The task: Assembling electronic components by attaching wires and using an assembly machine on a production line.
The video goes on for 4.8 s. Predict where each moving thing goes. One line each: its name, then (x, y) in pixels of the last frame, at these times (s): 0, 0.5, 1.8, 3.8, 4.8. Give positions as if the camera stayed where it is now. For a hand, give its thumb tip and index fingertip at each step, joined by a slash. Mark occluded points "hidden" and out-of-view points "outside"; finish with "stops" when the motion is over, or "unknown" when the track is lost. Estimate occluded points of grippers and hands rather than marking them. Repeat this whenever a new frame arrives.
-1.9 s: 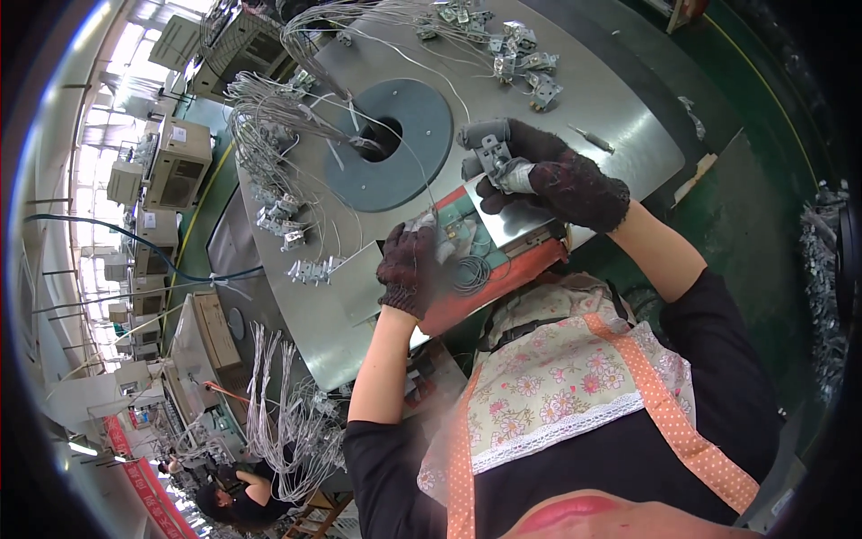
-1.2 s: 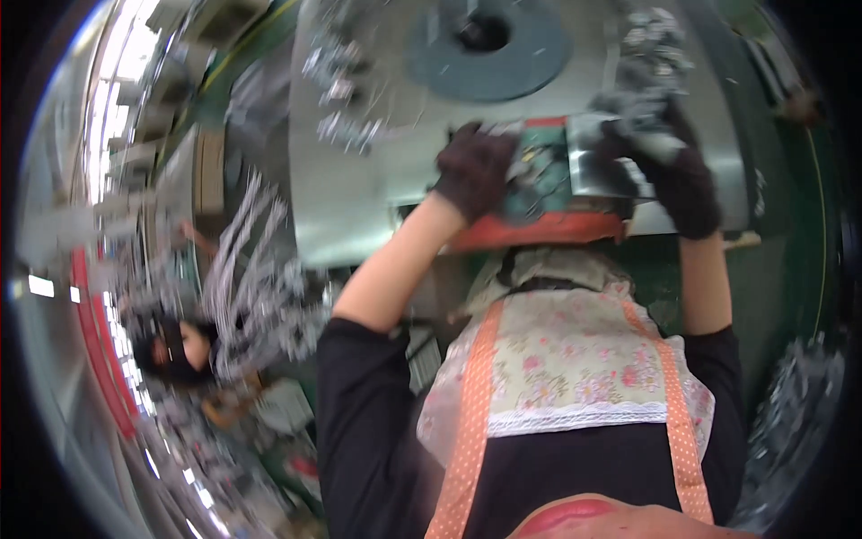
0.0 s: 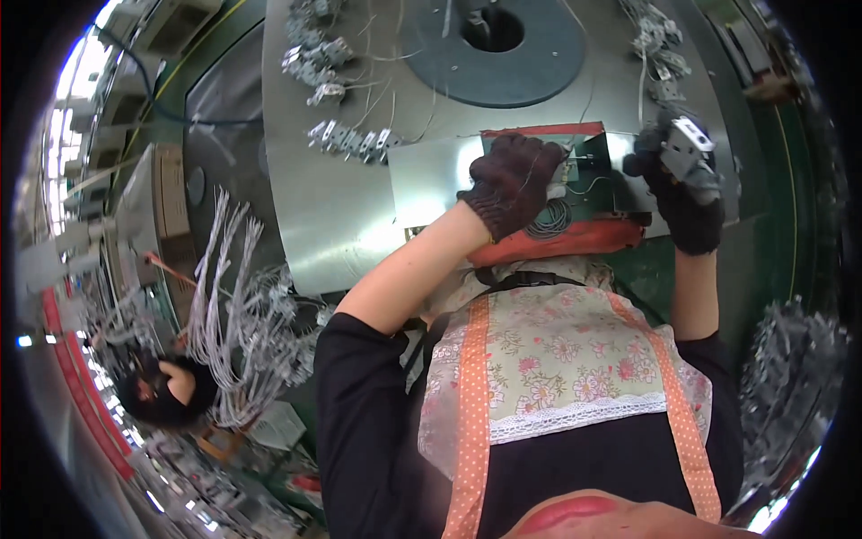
metal thermostat with capillary wire: (560, 172) (534, 118) (390, 137) stops
metal thermostat with capillary wire: (687, 143) (614, 157) hidden (533, 170) (538, 167)
metal thermostat with capillary wire: (665, 89) (665, 89) (665, 89) (696, 151) (671, 157)
left hand: (558, 186)/(564, 153) (533, 128)/(530, 99) (539, 184)/(536, 151) (535, 176)/(529, 135) (546, 176)/(541, 135)
right hand: (712, 174)/(672, 116) (619, 188)/(619, 135) (571, 140)/(552, 105) (707, 170)/(685, 110) (690, 170)/(661, 118)

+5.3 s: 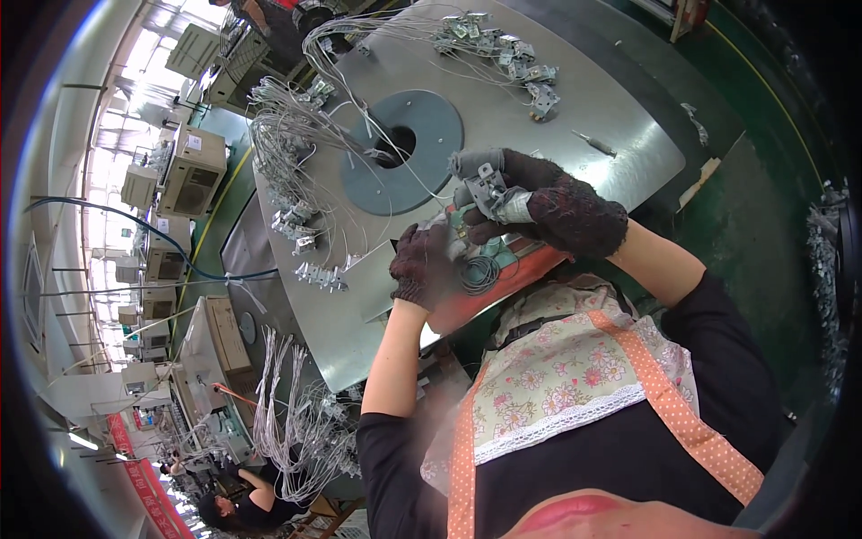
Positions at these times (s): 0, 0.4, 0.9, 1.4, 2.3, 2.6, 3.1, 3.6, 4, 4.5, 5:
metal thermostat with capillary wire: (457, 239) (456, 240) (454, 239) (453, 243) (464, 238) (441, 239) (407, 241) (378, 244) stops
metal thermostat with capillary wire: (488, 190) (502, 186) (484, 197) (486, 203) (568, 120) (501, 175) (449, 241) (442, 245) (462, 241) stops
metal thermostat with capillary wire: hidden hidden hidden hidden hidden hidden hidden hidden hidden (550, 87) (600, 114)
left hand: (456, 245)/(444, 231) (463, 245)/(447, 216) (455, 244)/(452, 223) (447, 248)/(444, 234) (476, 239)/(457, 217) (431, 219)/(423, 197) (378, 233)/(370, 219) (435, 248)/(432, 226) (465, 252)/(452, 223) stops
right hand: (502, 204)/(461, 162) (501, 191)/(473, 163) (499, 214)/(459, 169) (496, 222)/(460, 179) (580, 141)/(557, 131) (506, 187)/(490, 163) (466, 240)/(456, 232) (468, 254)/(437, 220) (484, 192)/(457, 177) (552, 88)/(544, 68) (614, 113)/(588, 118)

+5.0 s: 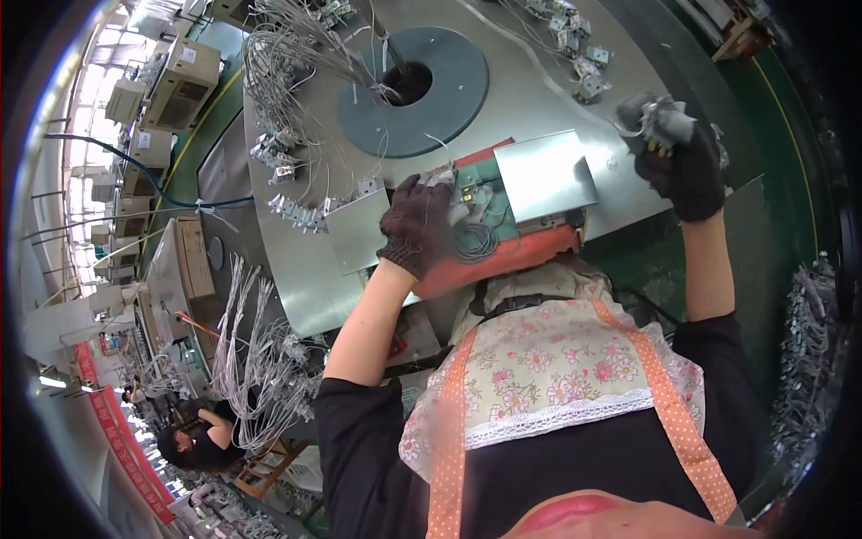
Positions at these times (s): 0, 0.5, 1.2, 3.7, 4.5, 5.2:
metal thermostat with capillary wire: (459, 202) (457, 205) (453, 206) (481, 189) hidden hidden
metal thermostat with capillary wire: (657, 124) (601, 182) (539, 143) (627, 111) (458, 209) (442, 201)
left hand: (466, 213)/(451, 180) (464, 213)/(448, 177) (459, 210)/(445, 177) (470, 204)/(459, 186) (364, 163)/(365, 156) (436, 201)/(430, 181)
right hand: (672, 129)/(643, 123) (626, 184)/(573, 154) (539, 143)/(510, 118) (627, 144)/(611, 125) (479, 211)/(457, 195) (466, 214)/(448, 185)

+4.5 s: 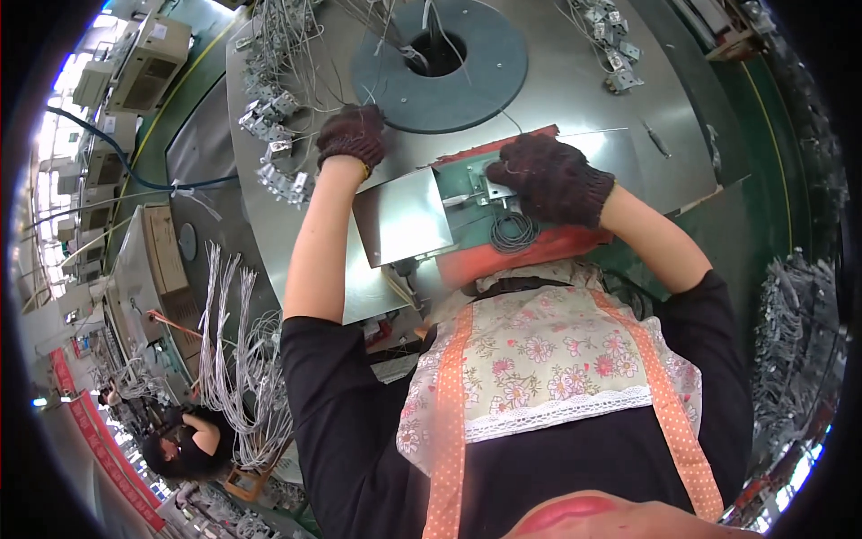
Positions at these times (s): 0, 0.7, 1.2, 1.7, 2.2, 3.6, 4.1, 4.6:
metal thermostat with capillary wire: (498, 186) (481, 180) (506, 184) (513, 185) hidden (510, 186) stops
metal thermostat with capillary wire: (621, 82) (621, 82) (621, 82) (616, 106) hidden (587, 114) (612, 133) (612, 138)
left hand: (377, 130)/(376, 121) (473, 176)/(467, 154) (491, 187)/(485, 164) (500, 192)/(484, 159) (512, 180)/(502, 162) (489, 191)/(485, 161) (498, 188)/(483, 150) (491, 185)/(478, 154)
right hand: (521, 191)/(500, 171) (503, 192)/(487, 159) (539, 121)/(528, 87) (620, 107)/(635, 71) (615, 120)/(604, 102) (616, 132)/(574, 90) (616, 140)/(584, 105) (625, 150)/(592, 102)

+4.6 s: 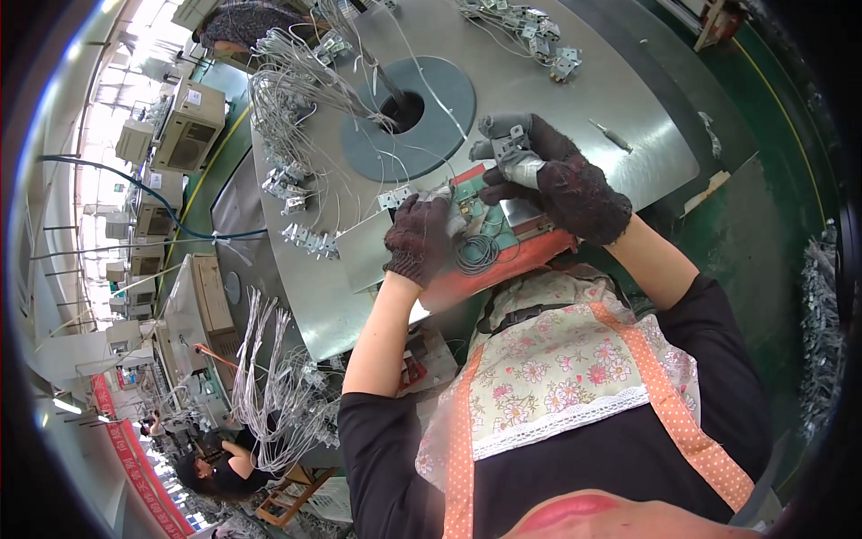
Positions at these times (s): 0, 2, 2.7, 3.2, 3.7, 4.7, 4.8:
metal thermostat with capillary wire: (455, 216) hidden hidden (377, 201) stops
metal thermostat with capillary wire: (512, 151) (580, 108) (457, 213) stops
metal thermostat with capillary wire: (566, 63) (566, 63) (566, 63) (566, 63) (564, 56) (602, 77) (603, 73)
left hand: (460, 221)/(445, 195) (496, 224)/(469, 179) (412, 196)/(400, 183) (462, 228)/(454, 208) (472, 225)/(456, 200) (466, 224)/(449, 195) (464, 224)/(447, 196)
right hand: (515, 157)/(488, 125) (609, 119)/(580, 112) (484, 214)/(471, 208) (474, 236)/(450, 193) (522, 74)/(516, 48) (596, 87)/(598, 51) (601, 85)/(601, 50)

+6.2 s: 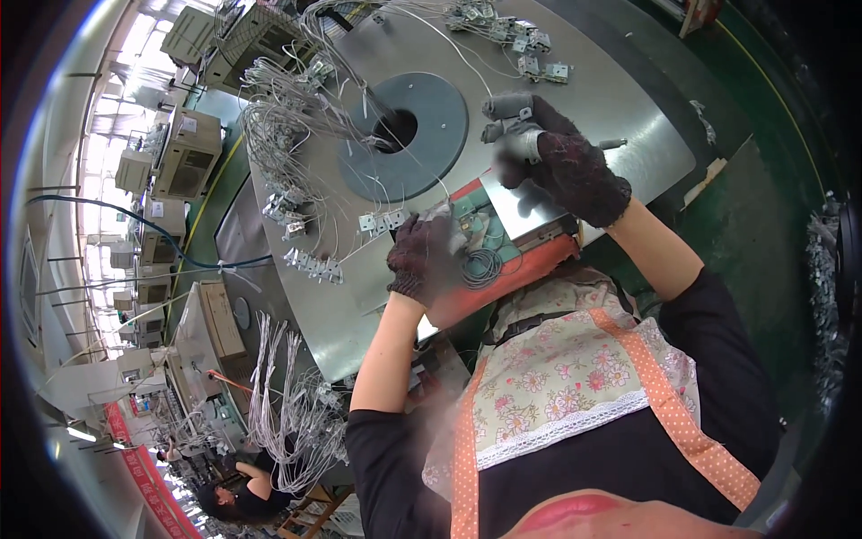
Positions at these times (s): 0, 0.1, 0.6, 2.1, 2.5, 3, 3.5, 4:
metal thermostat with capillary wire: (457, 234) (456, 232) (457, 232) (469, 233) (478, 224) (320, 212) (326, 214) hidden
metal thermostat with capillary wire: (516, 135) (515, 132) (503, 137) (480, 129) (518, 108) (451, 227) (448, 231) (456, 214)
left hand: (466, 240)/(449, 207) (465, 239)/(447, 206) (463, 241)/(446, 207) (473, 237)/(459, 214) (479, 224)/(463, 198) (376, 214)/(370, 206) (387, 203)/(379, 189) (472, 237)/(472, 218)
right hand: (519, 134)/(492, 107) (519, 142)/(489, 104) (512, 156)/(478, 104) (506, 155)/(480, 110) (559, 123)/(530, 96) (492, 225)/(479, 218) (491, 223)/(477, 214) (478, 253)/(453, 208)

